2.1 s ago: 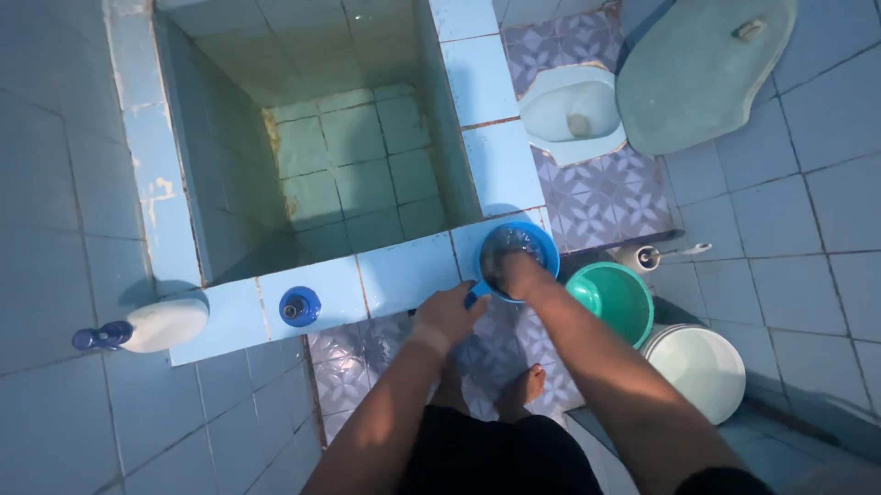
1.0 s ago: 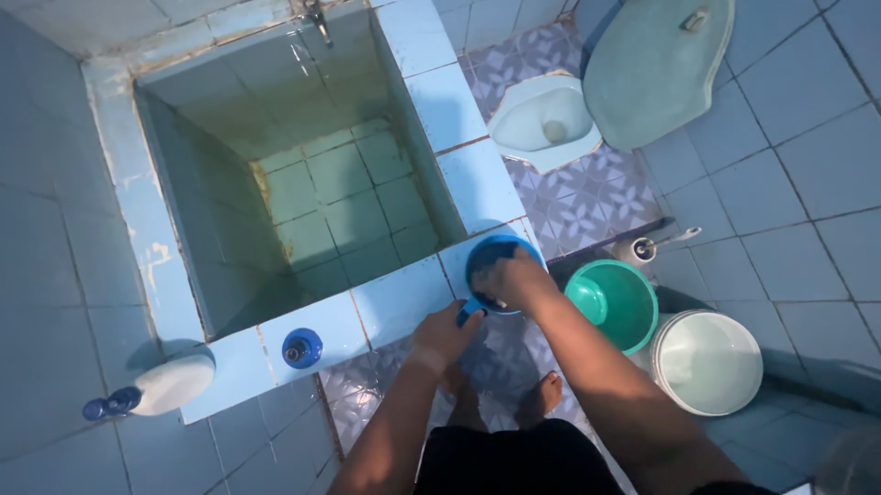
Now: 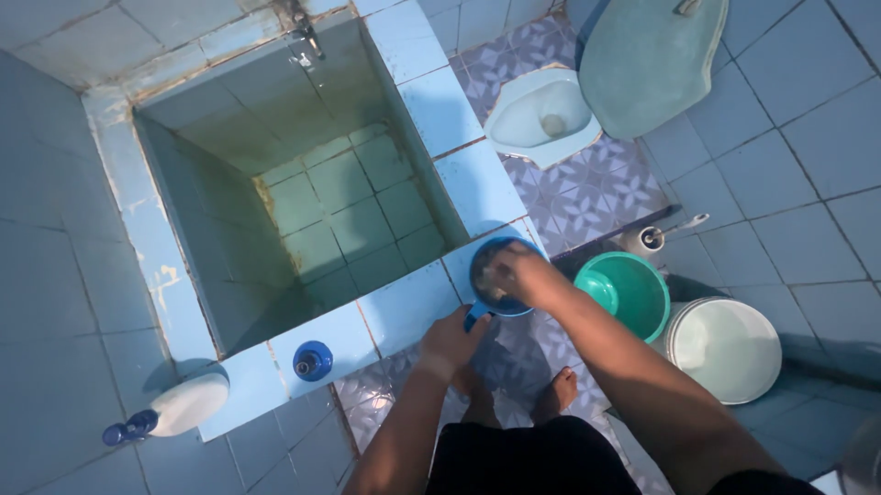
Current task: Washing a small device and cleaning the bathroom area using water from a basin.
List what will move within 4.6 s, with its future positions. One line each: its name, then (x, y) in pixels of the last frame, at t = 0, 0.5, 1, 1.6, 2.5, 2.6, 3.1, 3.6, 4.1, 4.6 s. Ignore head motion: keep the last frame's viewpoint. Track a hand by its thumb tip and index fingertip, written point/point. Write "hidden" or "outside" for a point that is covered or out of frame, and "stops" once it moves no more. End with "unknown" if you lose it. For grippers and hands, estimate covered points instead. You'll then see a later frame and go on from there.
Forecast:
right hand: (493, 280)/(495, 267) (501, 292)/(502, 280) (490, 282)/(487, 269) (498, 292)/(496, 271) (491, 288)/(487, 280) (489, 288)/(489, 278) (490, 287)/(487, 265) (485, 281)/(492, 279) (515, 301)/(506, 295) (506, 290)/(503, 273)

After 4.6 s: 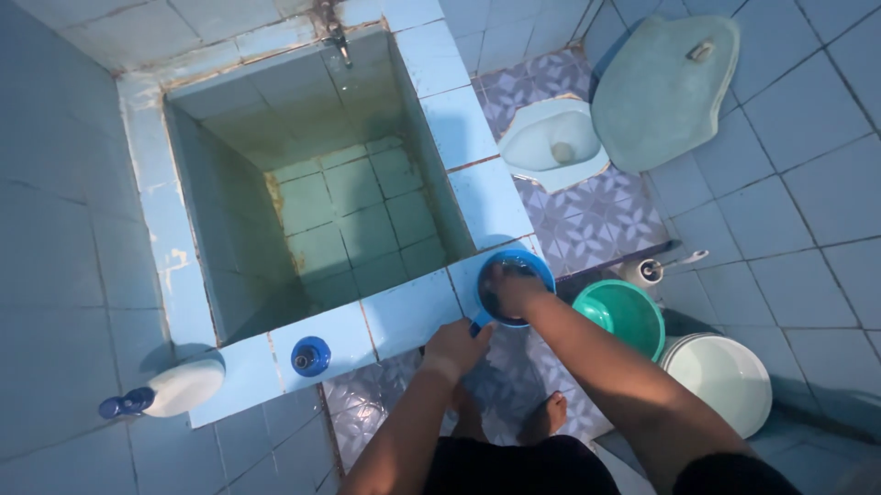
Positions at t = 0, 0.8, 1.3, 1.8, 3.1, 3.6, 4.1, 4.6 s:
right hand: (508, 303)/(506, 285) (494, 293)/(496, 283) (500, 292)/(502, 285) (503, 308)/(504, 292) (493, 288)/(495, 286) (498, 297)/(498, 294) (493, 306)/(497, 281) (492, 296)/(495, 291)

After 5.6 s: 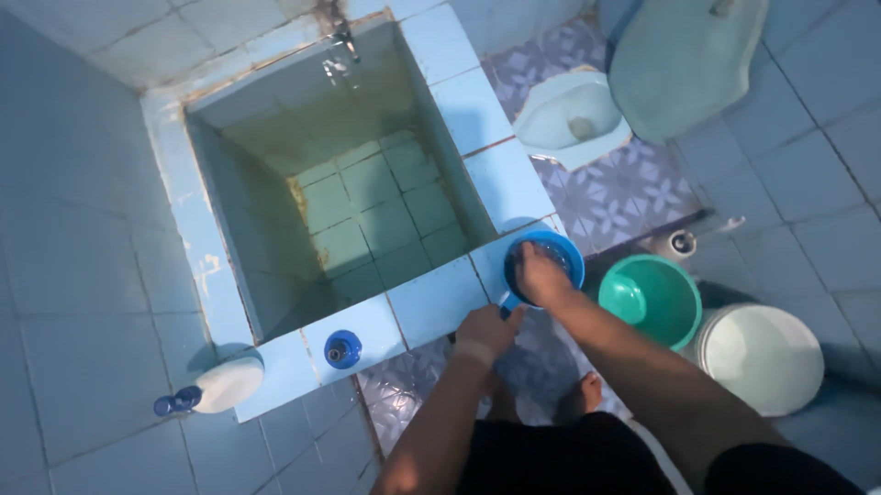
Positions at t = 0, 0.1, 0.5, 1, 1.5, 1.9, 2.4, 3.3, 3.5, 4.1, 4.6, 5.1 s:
blue plastic water dipper: (541, 268) (542, 270) (543, 272) (535, 271) (563, 335) (559, 390) (515, 392) (689, 382) (743, 384) (729, 345) (733, 358) (840, 397)
small beige sponge: hidden hidden hidden (562, 277) (660, 379) outside outside outside outside outside outside outside
left hand: (523, 309)/(499, 323) (523, 311)/(499, 324) (523, 311)/(497, 323) (521, 313)/(505, 320) (540, 376)/(523, 377) (547, 425)/(525, 406) (503, 437)/(495, 418) (663, 413)/(654, 380) (717, 405)/(711, 378) (711, 367)/(704, 363) (718, 369)/(713, 363) (782, 396)/(791, 381)
right hand: (518, 264)/(527, 268) (525, 276)/(530, 264) (524, 286)/(527, 284) (571, 249)/(554, 263) (674, 358)/(656, 351) outside outside outside outside outside outside outside

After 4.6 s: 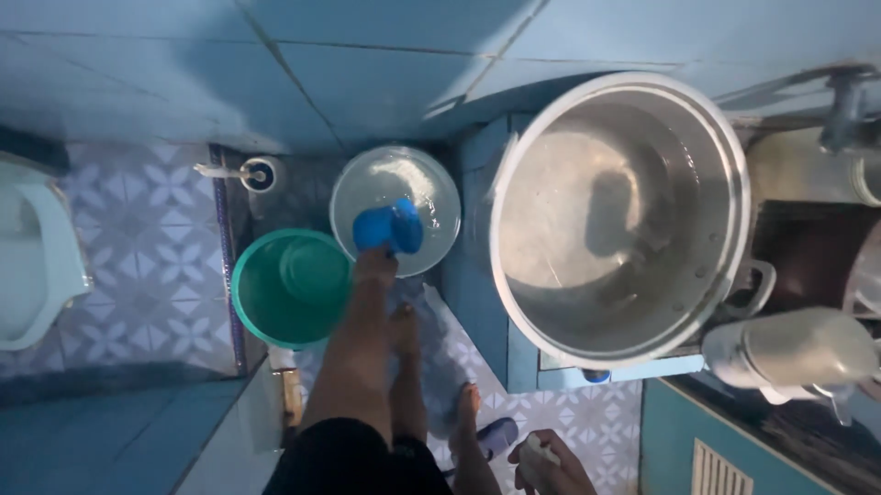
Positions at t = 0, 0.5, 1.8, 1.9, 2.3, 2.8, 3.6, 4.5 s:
blue plastic water dipper: (388, 230) (397, 297) outside outside outside outside outside outside
small beige sponge: (542, 451) (528, 481) outside outside outside outside outside hidden
left hand: (391, 258)/(386, 252) (369, 370)/(361, 339) outside outside outside outside outside outside
right hand: (540, 455)/(528, 445) (540, 476)/(514, 442) outside outside outside outside outside outside

